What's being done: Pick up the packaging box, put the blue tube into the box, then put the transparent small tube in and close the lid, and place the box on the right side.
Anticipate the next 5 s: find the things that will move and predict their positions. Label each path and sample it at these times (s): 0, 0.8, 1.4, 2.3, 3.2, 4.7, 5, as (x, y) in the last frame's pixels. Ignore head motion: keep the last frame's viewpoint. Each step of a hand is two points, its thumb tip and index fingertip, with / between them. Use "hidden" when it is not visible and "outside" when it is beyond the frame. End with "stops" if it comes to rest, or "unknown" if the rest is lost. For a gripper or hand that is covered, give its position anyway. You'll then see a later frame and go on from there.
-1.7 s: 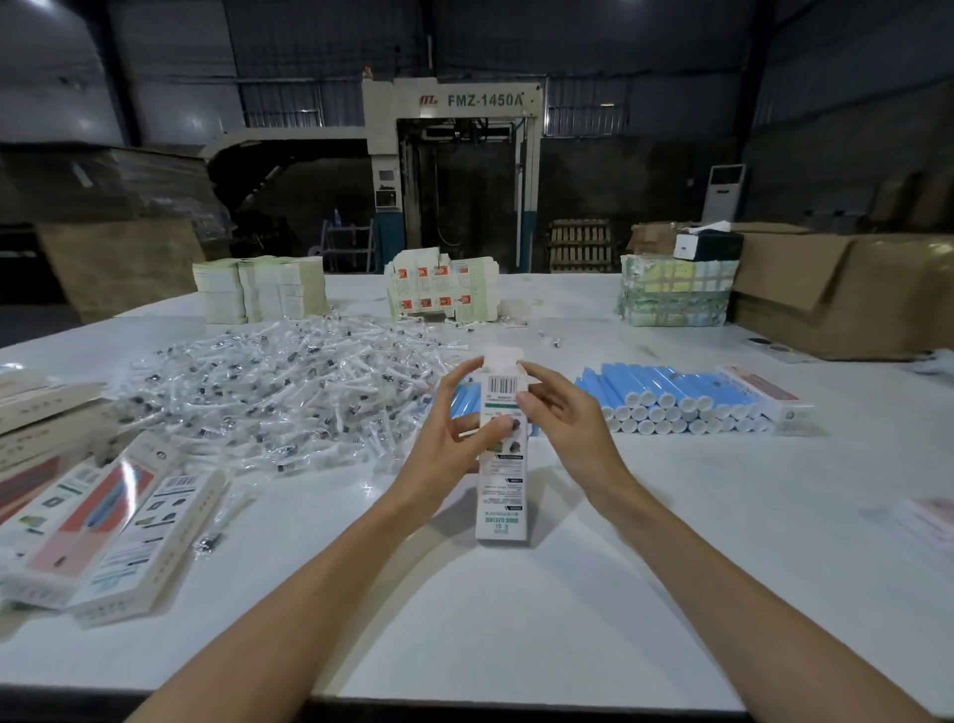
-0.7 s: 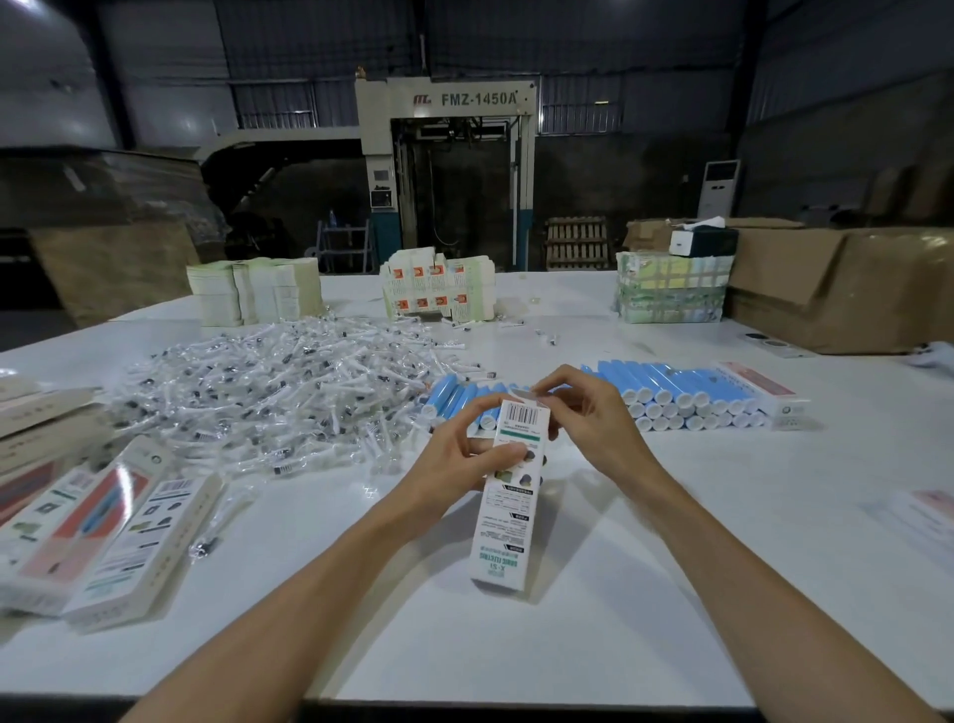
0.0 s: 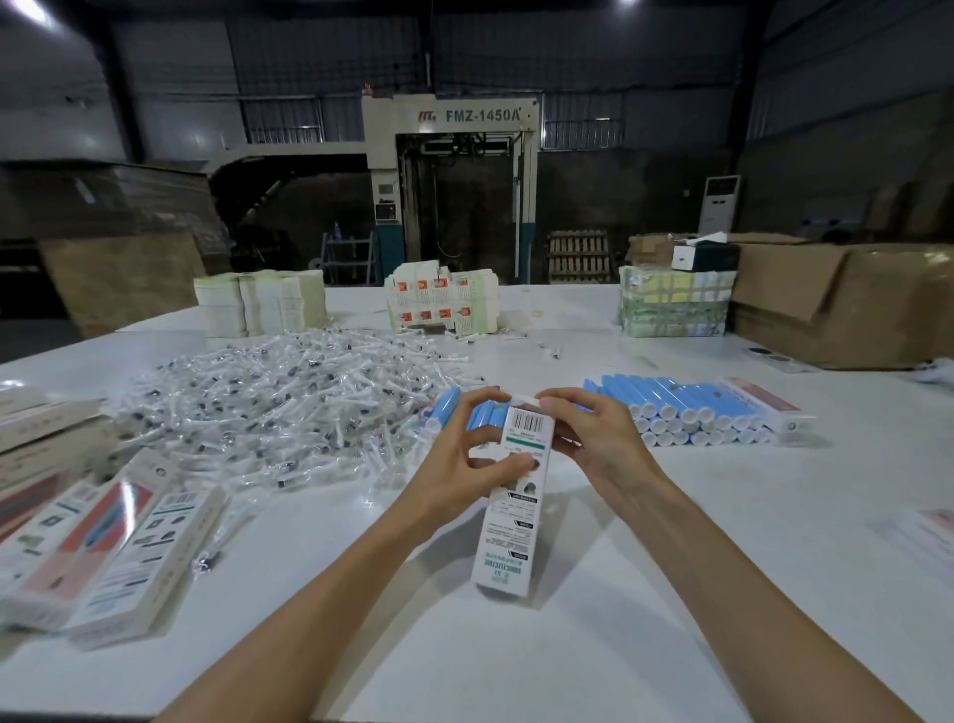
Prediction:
white toothbrush packaging box: (514, 499) (511, 492) (512, 468) outside outside hidden hidden
white toothbrush packaging box: (149, 562) (149, 562) (149, 562) (149, 562) (149, 562) (326, 429) (460, 438)
left hand: (528, 452)/(505, 400) (520, 445)/(507, 397) (501, 433)/(478, 397) (511, 485)/(535, 478) (499, 481)/(494, 485) (357, 402)/(350, 404) (460, 413)/(463, 413)
right hand: (540, 403)/(534, 404) (528, 417)/(520, 402) (520, 421)/(483, 432) outside (535, 447)/(527, 462) (520, 459)/(512, 475) (572, 407)/(569, 413)

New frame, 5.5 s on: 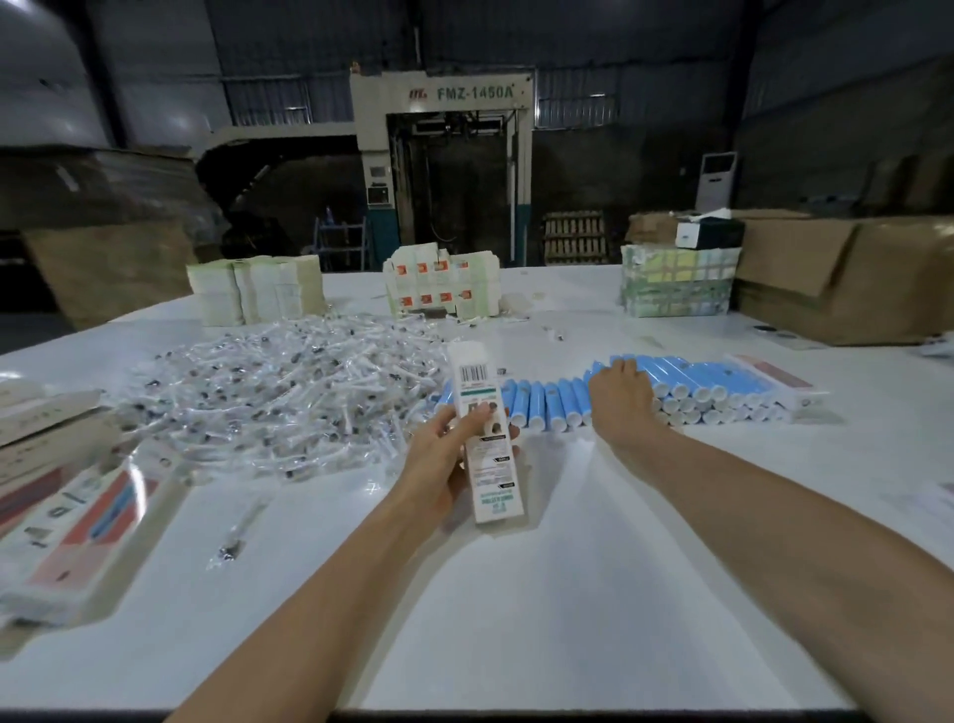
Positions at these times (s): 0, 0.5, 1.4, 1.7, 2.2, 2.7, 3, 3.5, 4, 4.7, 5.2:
white toothbrush packaging box: (486, 435) (489, 440) (506, 450) (507, 464) (484, 445) (516, 452) (521, 453) (518, 451) (515, 448) (561, 444) (556, 471)
blue tube: (608, 386) (581, 344) (514, 341) hidden hidden hidden hidden hidden hidden hidden hidden
small tube in transparent wrapper: hidden hidden hidden hidden (378, 420) (540, 286) (542, 330) (524, 342) hidden hidden hidden
left hand: (488, 414)/(488, 406) (496, 418)/(495, 405) (515, 416)/(516, 406) (518, 426)/(520, 428) (504, 432)/(495, 426) (524, 427)/(519, 412) (527, 424)/(519, 406) (525, 424)/(522, 405) (520, 421)/(515, 402) (567, 414)/(548, 347) (567, 438)/(553, 378)
right hand: (614, 403)/(611, 385) (589, 370)/(595, 349) (504, 343)/(528, 370) (483, 328)/(486, 319) (393, 429)/(382, 432) (540, 284)/(552, 257) (546, 315)/(553, 300) (520, 337)/(529, 324) (524, 362)/(521, 339) (573, 389)/(565, 365) (584, 368)/(582, 358)

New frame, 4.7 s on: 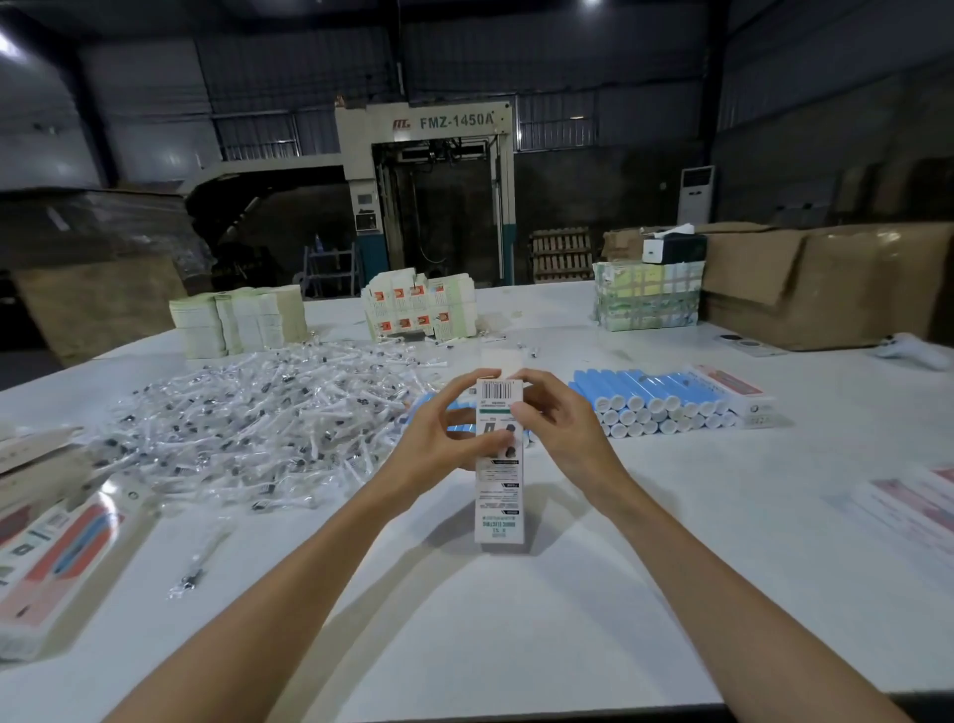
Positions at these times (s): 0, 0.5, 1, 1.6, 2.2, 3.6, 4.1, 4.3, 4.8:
white toothbrush packaging box: (499, 459) (496, 485) (495, 491) (498, 492) (490, 483) (759, 459) outside outside outside
left hand: (509, 430)/(492, 368) (511, 453)/(498, 397) (514, 456)/(495, 397) (519, 459)/(488, 402) (506, 446)/(483, 390) (500, 475)/(506, 437) (497, 476)/(511, 446) (494, 475)/(508, 448) (489, 479)/(512, 468)
right hand: (516, 406)/(508, 384) (526, 386)/(526, 376) (528, 382)/(521, 398) (520, 402)/(518, 405) (512, 407)/(502, 398) (720, 442)/(736, 436) outside outside (700, 403)/(702, 413)

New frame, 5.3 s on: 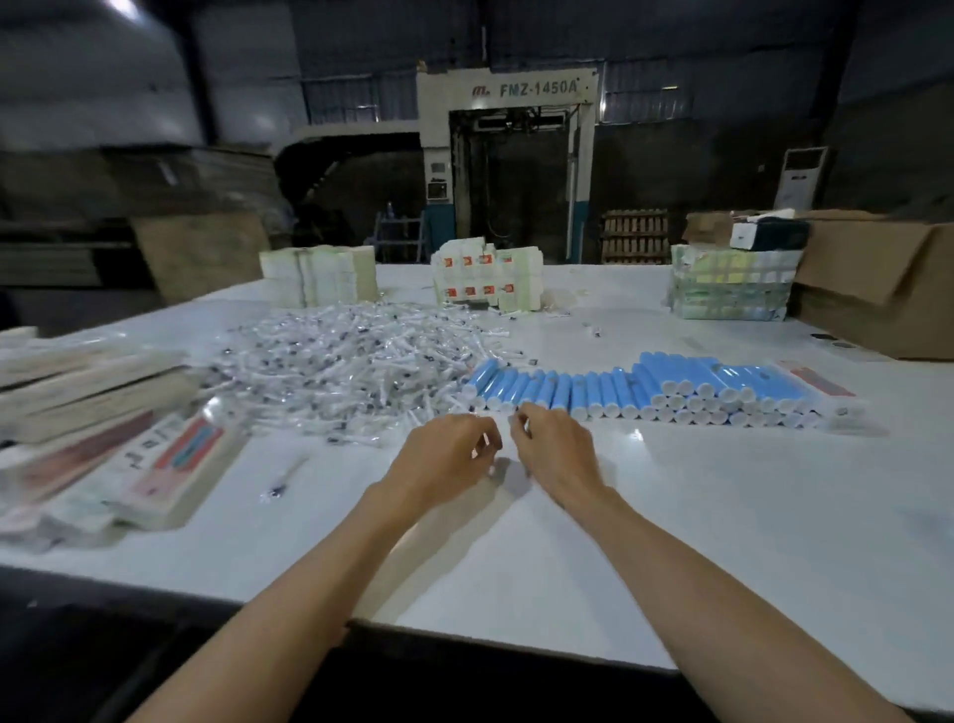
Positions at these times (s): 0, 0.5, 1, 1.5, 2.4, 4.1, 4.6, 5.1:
white toothbrush packaging box: (182, 464) (170, 462) (314, 396) (475, 371) (469, 390) (502, 430) stops
blue tube: (546, 392) (546, 392) (546, 392) (546, 392) (535, 434) hidden hidden hidden
small tube in transparent wrapper: (285, 479) (285, 479) (285, 479) (285, 479) (285, 479) (285, 479) (282, 481) (476, 327)
left hand: (486, 444)/(495, 447) (250, 433)/(186, 414) (325, 374)/(324, 364) (473, 341)/(490, 358) (473, 373)/(487, 382) (514, 400)/(523, 409) unknown
right hand: (518, 410)/(525, 429) (518, 420)/(525, 439) (521, 417)/(526, 438) (534, 410)/(536, 428) (560, 445)/(568, 453) (499, 340)/(501, 337) (284, 480)/(275, 480) (464, 336)/(469, 309)

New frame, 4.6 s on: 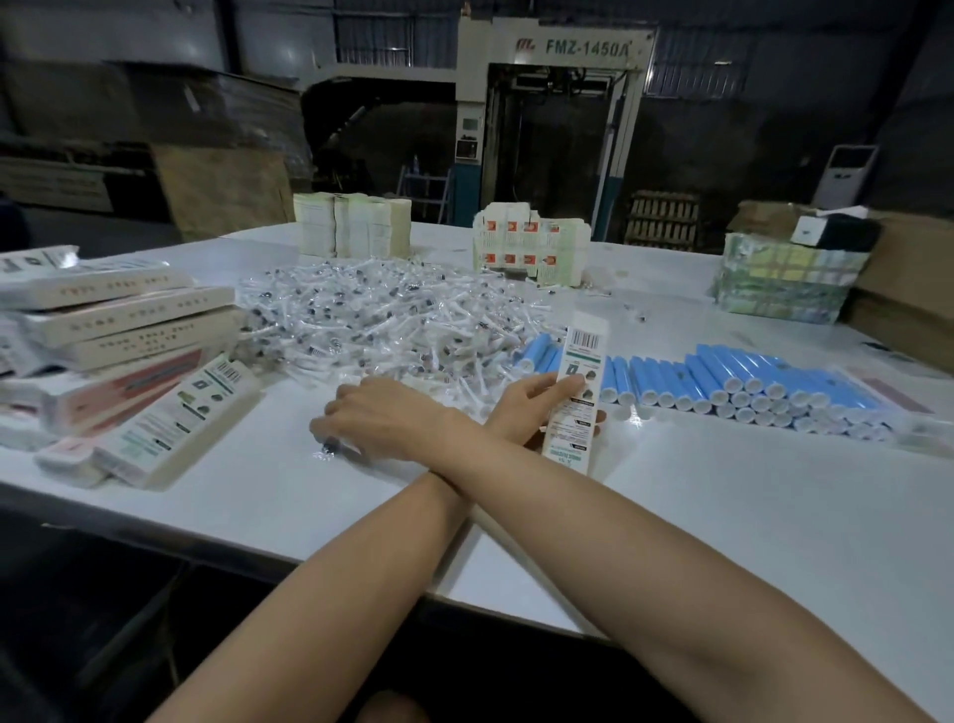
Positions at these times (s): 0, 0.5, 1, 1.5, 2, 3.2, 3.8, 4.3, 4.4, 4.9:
white toothbrush packaging box: (578, 413) (575, 413) (612, 412) (626, 408) (609, 403) (620, 440) (624, 444) (625, 446) (626, 448) (639, 455)
small tube in transparent wrapper: (334, 440) (566, 299) (670, 289) (624, 309) hidden hidden hidden hidden hidden hidden
right hand: (338, 439)/(327, 438) (553, 307)/(562, 278) (671, 284)/(693, 262) (633, 316)/(627, 300) (635, 316)/(638, 294) (647, 348)/(645, 343) (668, 327)/(657, 354) (633, 353)/(625, 355) (632, 354)/(622, 357) (625, 360)/(616, 367)

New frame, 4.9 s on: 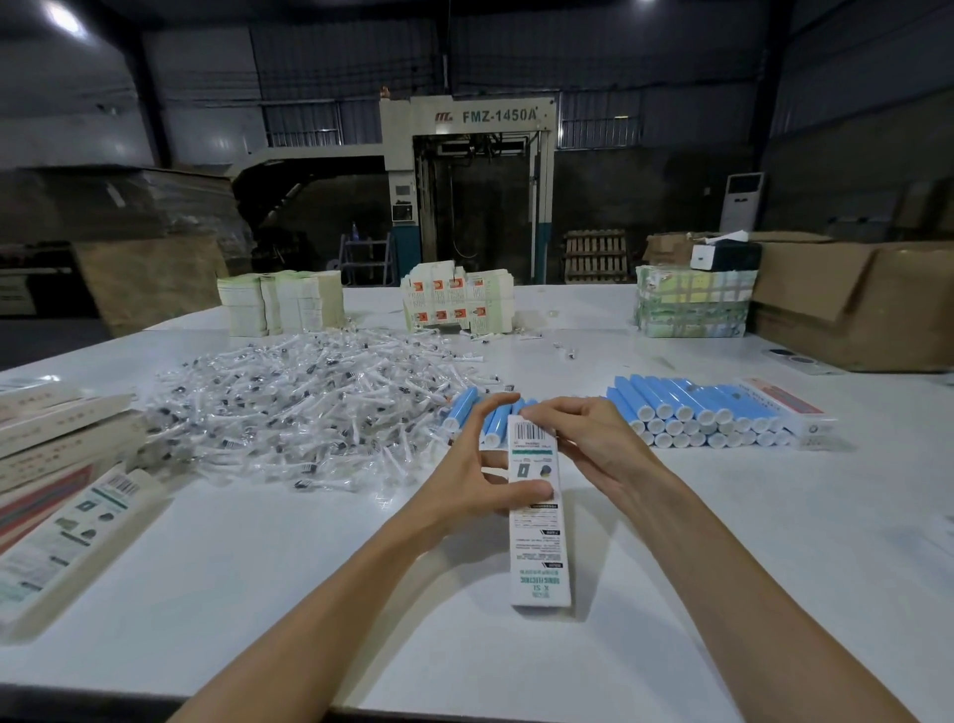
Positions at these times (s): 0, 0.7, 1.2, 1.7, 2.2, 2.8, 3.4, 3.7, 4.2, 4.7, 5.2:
white toothbrush packaging box: (537, 510) (522, 502) (519, 508) (534, 480) (824, 496) outside outside outside hidden hidden hidden
white toothbrush packaging box: (72, 546) (72, 546) (72, 546) (72, 546) (72, 546) (72, 546) (72, 546) (72, 546) (72, 546) (92, 559) (372, 445)
left hand: (547, 486)/(516, 396) (518, 440)/(510, 406) (517, 444)/(510, 419) (509, 435)/(495, 407) (518, 479)/(536, 450) (506, 485)/(532, 485) (508, 486)/(533, 486) (483, 481)/(494, 477) (292, 446)/(281, 427) (148, 522)/(82, 515) (362, 387)/(376, 404)
right hand: (523, 412)/(518, 419) (527, 416)/(521, 413) (527, 420)/(520, 425) (541, 419)/(505, 430) (775, 475)/(775, 451) (952, 578)/outside (715, 446)/(709, 458) (514, 431)/(524, 456) (489, 470)/(506, 493) stops

